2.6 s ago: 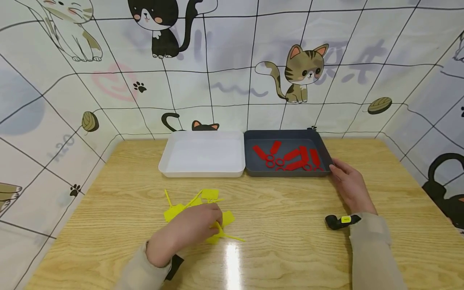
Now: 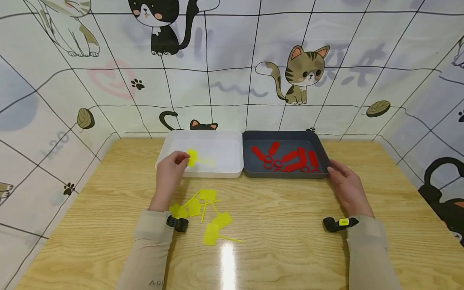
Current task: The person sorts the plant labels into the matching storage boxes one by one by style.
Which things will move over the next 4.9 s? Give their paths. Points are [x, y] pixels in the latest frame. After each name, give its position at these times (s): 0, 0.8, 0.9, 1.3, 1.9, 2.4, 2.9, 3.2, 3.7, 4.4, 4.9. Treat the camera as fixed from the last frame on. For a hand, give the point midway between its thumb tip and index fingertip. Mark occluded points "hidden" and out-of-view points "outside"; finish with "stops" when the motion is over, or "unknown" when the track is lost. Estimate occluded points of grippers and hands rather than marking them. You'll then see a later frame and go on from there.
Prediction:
yellow T-shaped plant label: [211, 234] [211, 234] [211, 234] [211, 234] [211, 234] [211, 234] [211, 237] [213, 236] [215, 234] [221, 231] [220, 233]
left hand: [191, 158] [198, 162] [198, 162] [200, 163] [203, 160] [219, 205] [217, 233] [215, 233] [215, 232] [222, 227] [223, 226]

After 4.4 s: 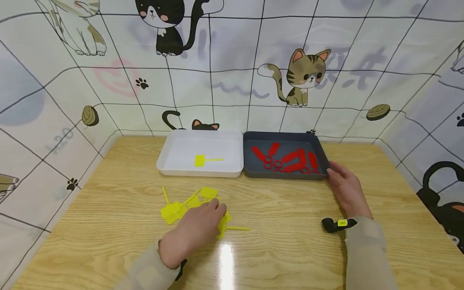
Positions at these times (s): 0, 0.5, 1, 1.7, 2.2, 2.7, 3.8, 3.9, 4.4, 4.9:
yellow T-shaped plant label: [221, 229] [220, 231] [222, 231] [225, 221] [225, 193] [226, 152] [196, 156] [194, 158] [190, 161] [187, 161]
left hand: [222, 225] [223, 224] [224, 225] [229, 216] [225, 191] [227, 161] [194, 156] [194, 157] [193, 162] [192, 162]

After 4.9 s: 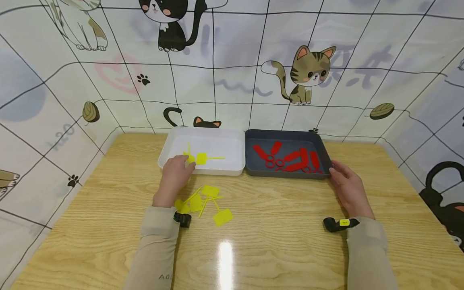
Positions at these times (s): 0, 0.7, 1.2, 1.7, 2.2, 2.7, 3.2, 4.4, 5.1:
left hand: [194, 160] [196, 161] [200, 157] [215, 172] [216, 186] [216, 192] [215, 192] [216, 188] [218, 184]

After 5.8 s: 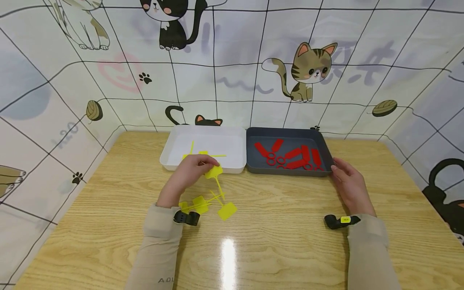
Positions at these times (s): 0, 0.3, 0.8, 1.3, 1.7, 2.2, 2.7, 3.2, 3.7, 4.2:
yellow T-shaped plant label: [213, 172] [210, 159] [212, 158] [216, 158] stops
yellow T-shaped plant label: [228, 211] [228, 211] [228, 211] [228, 211] [228, 211] [228, 211] [228, 211] [228, 211] [234, 198] [233, 199]
left hand: [218, 166] [211, 154] [208, 154] [210, 155] [211, 155] [204, 166] [210, 187] [216, 196] stops

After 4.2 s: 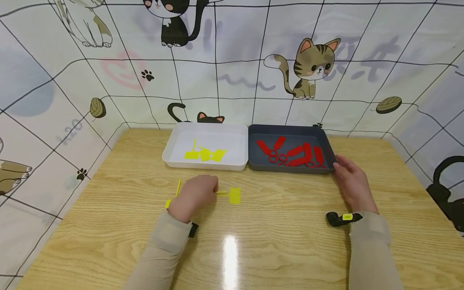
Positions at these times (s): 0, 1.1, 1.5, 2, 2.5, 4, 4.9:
yellow T-shaped plant label: hidden [210, 196] [216, 191] [225, 175] [229, 147] [234, 152] [235, 152]
left hand: [216, 192] [221, 173] [220, 174] [220, 161] [216, 145] [230, 155] [232, 157]

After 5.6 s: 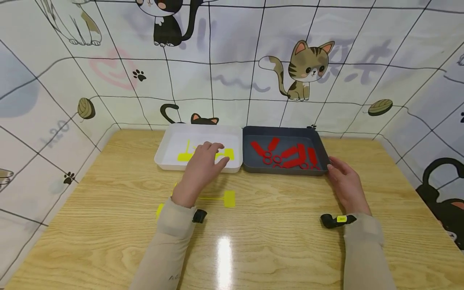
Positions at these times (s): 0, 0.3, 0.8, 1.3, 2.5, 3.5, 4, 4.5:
yellow T-shaped plant label: [229, 199] [229, 199] [229, 199] [232, 199] [232, 196] [234, 197] [233, 193] [229, 164]
left hand: [229, 156] [235, 174] [233, 195] [231, 198] [233, 196] [233, 199] [236, 192] [230, 165]

